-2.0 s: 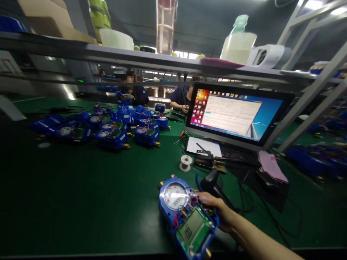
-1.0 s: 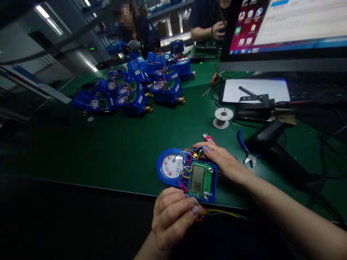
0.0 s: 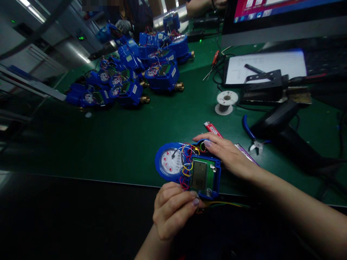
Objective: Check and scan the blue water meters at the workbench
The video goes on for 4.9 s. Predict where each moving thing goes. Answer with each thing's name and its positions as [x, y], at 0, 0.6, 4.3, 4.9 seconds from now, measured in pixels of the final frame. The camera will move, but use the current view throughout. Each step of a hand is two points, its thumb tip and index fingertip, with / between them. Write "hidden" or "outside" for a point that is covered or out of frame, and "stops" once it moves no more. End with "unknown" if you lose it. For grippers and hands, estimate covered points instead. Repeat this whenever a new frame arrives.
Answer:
blue water meter with LCD: [188, 170] [188, 169] [192, 157] [190, 157]
black handheld barcode scanner: [285, 132] [285, 132] [277, 132] [272, 190]
test connector with yellow and green leads: [201, 205] [201, 204] [205, 193] [201, 192]
left hand: [196, 201]/[196, 203] [198, 201]/[197, 203] [194, 182]/[198, 183] [191, 176]/[199, 184]
right hand: [203, 141]/[193, 142] [203, 141]/[193, 142] [282, 145]/[287, 126] [290, 213]/[264, 186]

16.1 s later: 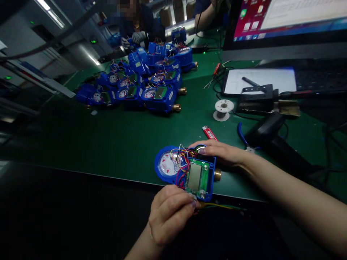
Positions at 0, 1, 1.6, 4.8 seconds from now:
black handheld barcode scanner: [274, 139] [274, 139] [274, 139] [281, 140]
test connector with yellow and green leads: [198, 205] [196, 202] [177, 207] hidden
left hand: [191, 207]/[194, 205] [190, 199]/[191, 200] [164, 197]/[160, 213] [179, 171]/[176, 178]
right hand: [198, 153]/[188, 152] [198, 150]/[187, 151] [197, 147]/[192, 152] [297, 127]/[276, 127]

